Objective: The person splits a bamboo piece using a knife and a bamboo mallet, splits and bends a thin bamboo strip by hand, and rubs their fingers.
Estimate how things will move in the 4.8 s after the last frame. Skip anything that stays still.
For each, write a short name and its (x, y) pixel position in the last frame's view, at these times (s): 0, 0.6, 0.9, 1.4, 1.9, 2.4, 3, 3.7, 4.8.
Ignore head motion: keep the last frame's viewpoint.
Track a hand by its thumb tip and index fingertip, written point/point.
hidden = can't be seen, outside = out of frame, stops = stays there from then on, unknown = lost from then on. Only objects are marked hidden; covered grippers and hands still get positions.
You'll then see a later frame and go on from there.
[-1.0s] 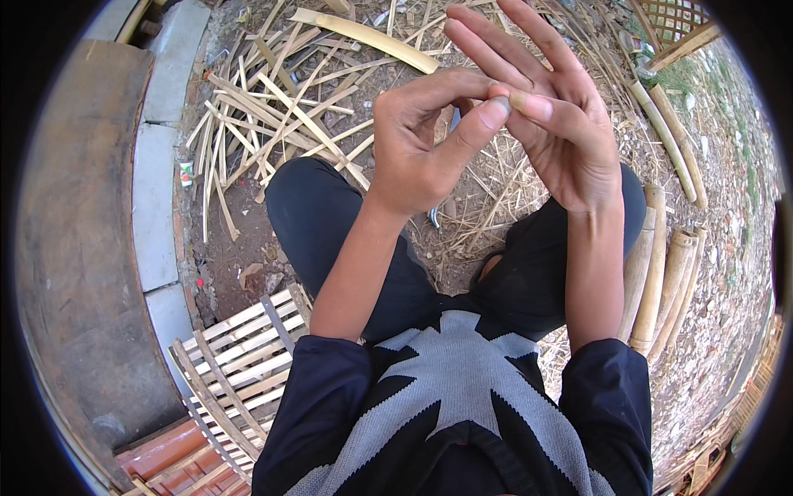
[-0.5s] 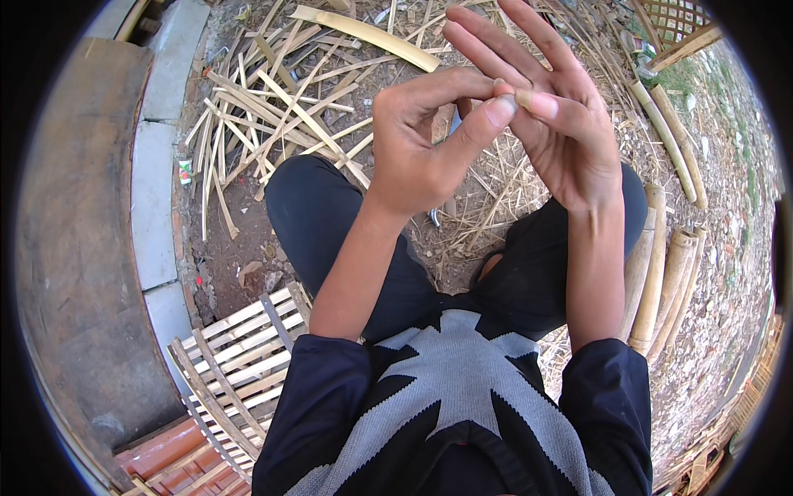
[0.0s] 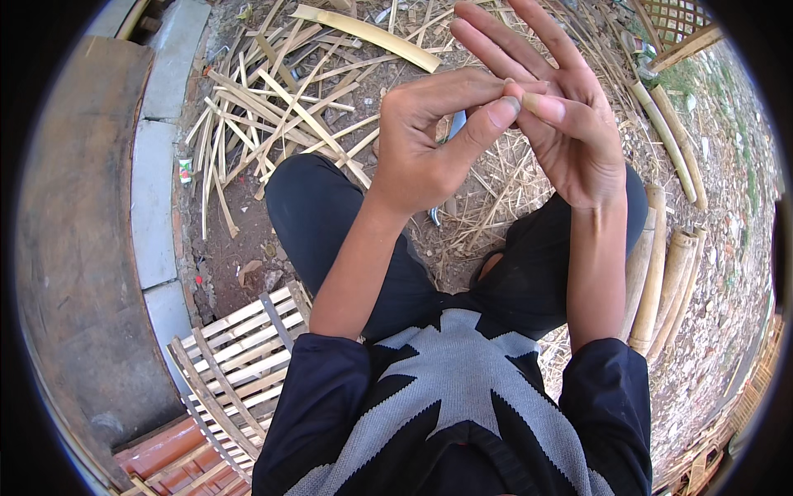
left hand: (510, 110)/(520, 92) (516, 120)/(521, 101) (517, 125)/(521, 106) (509, 123)/(516, 108) (511, 129)/(519, 116) (515, 133)/(521, 117) (497, 119)/(511, 103) (497, 122)/(514, 106) (487, 97)/(512, 95)
right hand: (543, 112)/outside (549, 112)/(505, 1) (547, 114)/(501, 2) (552, 120)/(503, 5) (535, 123)/(496, 12) (550, 121)/(503, 12) (550, 137)/(502, 6) (549, 134)/(505, 7) (533, 118)/(510, 7)

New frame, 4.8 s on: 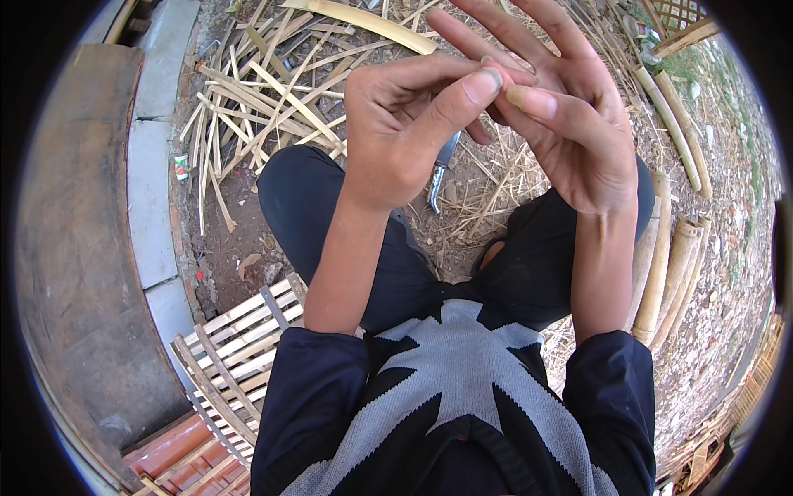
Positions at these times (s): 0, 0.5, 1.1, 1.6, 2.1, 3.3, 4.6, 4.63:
left hand: (481, 81)/(510, 79) (479, 82)/(507, 82) (480, 81)/(506, 78) (484, 80)/(507, 70) (489, 56)/(499, 62) (373, 70)/(414, 99) (277, 44)/outside (276, 48)/outside
right hand: (533, 105)/outside (533, 122)/outside (533, 108)/outside (560, 104)/outside (579, 54)/outside (363, 199)/(346, 112) (403, 106)/(402, 53) (391, 132)/(380, 76)

